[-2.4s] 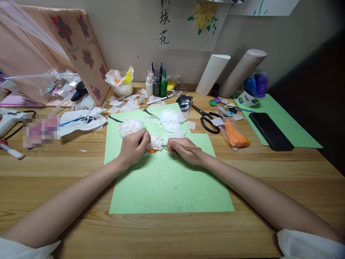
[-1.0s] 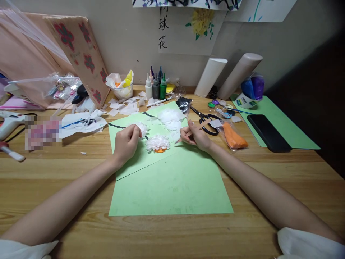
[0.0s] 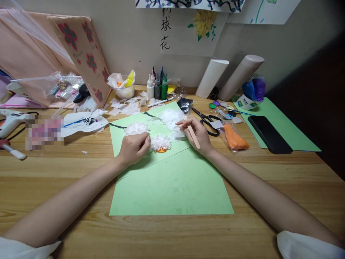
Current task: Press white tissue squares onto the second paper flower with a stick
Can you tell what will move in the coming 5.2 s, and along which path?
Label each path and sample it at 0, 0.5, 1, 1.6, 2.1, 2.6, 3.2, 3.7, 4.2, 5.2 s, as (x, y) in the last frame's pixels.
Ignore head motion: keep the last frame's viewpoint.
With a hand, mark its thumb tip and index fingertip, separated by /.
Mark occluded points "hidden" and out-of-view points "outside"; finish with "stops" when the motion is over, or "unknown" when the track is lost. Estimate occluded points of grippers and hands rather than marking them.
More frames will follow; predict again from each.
pointed wooden stick: (192, 134) (194, 133) (184, 154) (190, 145) (195, 154) (181, 155) (184, 153) (181, 158) (179, 152) (178, 157)
white tissue square: (177, 135) (181, 129) (165, 152) (160, 156) (161, 157) (161, 155) (160, 151) (161, 151) hidden hidden
left hand: (148, 138)/(146, 148) (149, 139)/(146, 148) (161, 155)/(159, 153) (156, 156)/(152, 159) (156, 159)/(152, 163) (156, 157)/(152, 161) (158, 150)/(154, 152) (157, 149)/(154, 152) (156, 147)/(149, 155) (156, 147)/(148, 155)
right hand: (183, 128)/(184, 127) (183, 128)/(188, 127) (167, 151)/(177, 150) (175, 136)/(182, 137) (182, 144)/(174, 152) (169, 151)/(167, 156) (173, 148)/(170, 155) (168, 153)/(167, 158) (166, 147)/(168, 156) (166, 154)/(165, 159)

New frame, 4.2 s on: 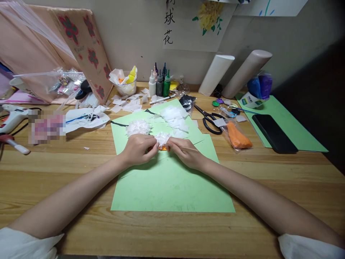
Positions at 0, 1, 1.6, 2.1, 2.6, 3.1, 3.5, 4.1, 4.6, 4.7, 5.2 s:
pointed wooden stick: (181, 150) (180, 154) (187, 147) (186, 135) (186, 137) (193, 133) (180, 148) (177, 149) (188, 149) (185, 150) (183, 156)
white tissue square: hidden hidden hidden hidden (175, 132) (178, 131) (166, 146) (163, 152) (158, 152) stops
left hand: (157, 144)/(150, 152) (158, 144)/(150, 152) (157, 145)/(150, 153) (157, 143)/(149, 152) (157, 143)/(149, 151) (157, 142)/(150, 151) (159, 145)/(160, 140) (161, 153)/(161, 150) (153, 153)/(148, 157) stops
right hand: (168, 145)/(169, 153) (167, 151)/(167, 156) (175, 139)/(173, 150) (177, 131)/(176, 133) (181, 135)/(180, 134) (183, 130)/(186, 134) (171, 151)/(176, 153) (167, 155)/(174, 154) (180, 144)/(168, 146) (177, 145)/(169, 150) (171, 153)/(171, 156)

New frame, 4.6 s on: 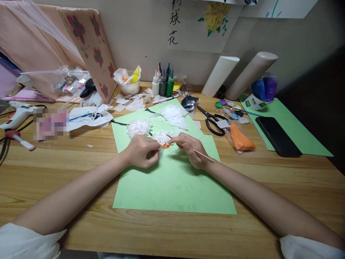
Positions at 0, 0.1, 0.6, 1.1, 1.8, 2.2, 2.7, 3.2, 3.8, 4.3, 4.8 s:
pointed wooden stick: (191, 149) (188, 150) (186, 157) (180, 158) (177, 160) (174, 160) (175, 160) (175, 160) (175, 161) (176, 162) (177, 156)
left hand: (155, 153)/(151, 156) (155, 152)/(151, 156) (154, 153)/(150, 156) (154, 149)/(150, 152) (154, 135)/(146, 145) (157, 140)/(150, 147) stops
right hand: (183, 144)/(171, 146) (180, 145)/(172, 150) (174, 153)/(173, 156) (170, 158)/(171, 161) (166, 157)/(167, 161) (164, 154)/(165, 159) (165, 154)/(164, 158) (164, 154)/(165, 158) (166, 153)/(161, 153) (166, 153)/(162, 156) (167, 149)/(162, 154)

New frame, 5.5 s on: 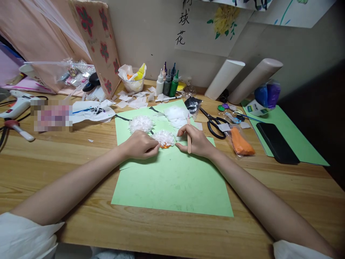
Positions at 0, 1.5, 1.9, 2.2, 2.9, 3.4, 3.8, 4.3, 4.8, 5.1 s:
pointed wooden stick: (189, 136) (191, 132) (191, 128) (194, 128) (190, 141) (180, 147) (192, 147) (185, 155) (180, 154) (180, 154)
white tissue square: hidden hidden (180, 135) (183, 134) (176, 148) (165, 150) (162, 147) (163, 148) (161, 146) (161, 146)
left hand: (158, 146)/(149, 151) (158, 139)/(149, 147) (157, 139)/(149, 147) (157, 139)/(149, 147) (159, 141)/(157, 144) (162, 150)/(162, 148) (160, 146)/(154, 151) (163, 145)/(159, 144) (161, 140)/(159, 140) (159, 136)/(156, 139)
right hand: (178, 143)/(180, 137) (182, 133)/(183, 130) (183, 134)/(182, 131) (185, 131)/(185, 128) (175, 142)/(180, 137) (169, 153)/(168, 150) (185, 144)/(172, 137) (175, 155)/(171, 156) (169, 154)/(166, 152) (170, 153)/(166, 152)

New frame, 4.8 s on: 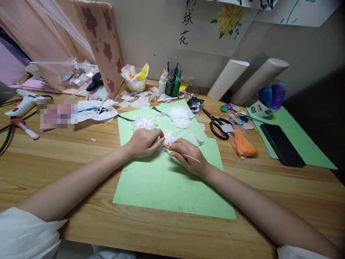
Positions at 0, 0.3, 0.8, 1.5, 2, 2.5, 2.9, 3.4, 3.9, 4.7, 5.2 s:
pointed wooden stick: (182, 155) (182, 155) (184, 153) (181, 149) (186, 152) (183, 150) (182, 150) (184, 144) (188, 148) (180, 150) (184, 144)
left hand: (163, 139)/(161, 140) (161, 135)/(158, 139) (161, 136)/(158, 139) (161, 136)/(157, 140) (161, 136)/(157, 140) (161, 135)/(157, 140) (162, 136)/(157, 141) (162, 137)/(156, 143) stops
right hand: (171, 154)/(168, 152) (171, 154)/(168, 152) (174, 150)/(169, 152) (172, 145)/(171, 152) (178, 147)/(173, 153) (175, 146)/(172, 152) (173, 145)/(170, 150) (174, 139)/(172, 148) (181, 142)/(177, 153) (172, 146)/(168, 151) (175, 139)/(173, 148)

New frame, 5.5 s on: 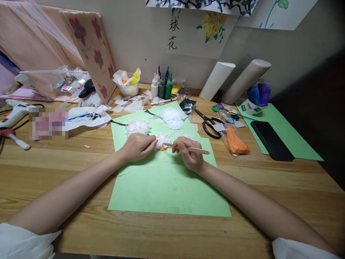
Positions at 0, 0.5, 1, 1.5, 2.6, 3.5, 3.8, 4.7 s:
pointed wooden stick: (186, 148) (183, 137) (180, 142) (173, 154) (178, 158) (181, 148) (179, 152) (193, 147)
white tissue square: hidden (175, 134) (172, 144) (161, 153) (159, 152) (159, 150) (159, 149) hidden
left hand: (156, 141)/(149, 148) (156, 145)/(149, 151) (156, 146)/(153, 149) (160, 157)/(155, 157) (155, 154)/(152, 155) (155, 153)/(149, 158) (156, 151)/(149, 156) (155, 150)/(148, 155)
right hand: (179, 141)/(173, 149) (177, 139)/(178, 139) (173, 145)/(175, 148) (166, 154)/(170, 160) (171, 153)/(168, 160) (174, 139)/(171, 152) (173, 144)/(170, 156) (185, 136)/(184, 148)

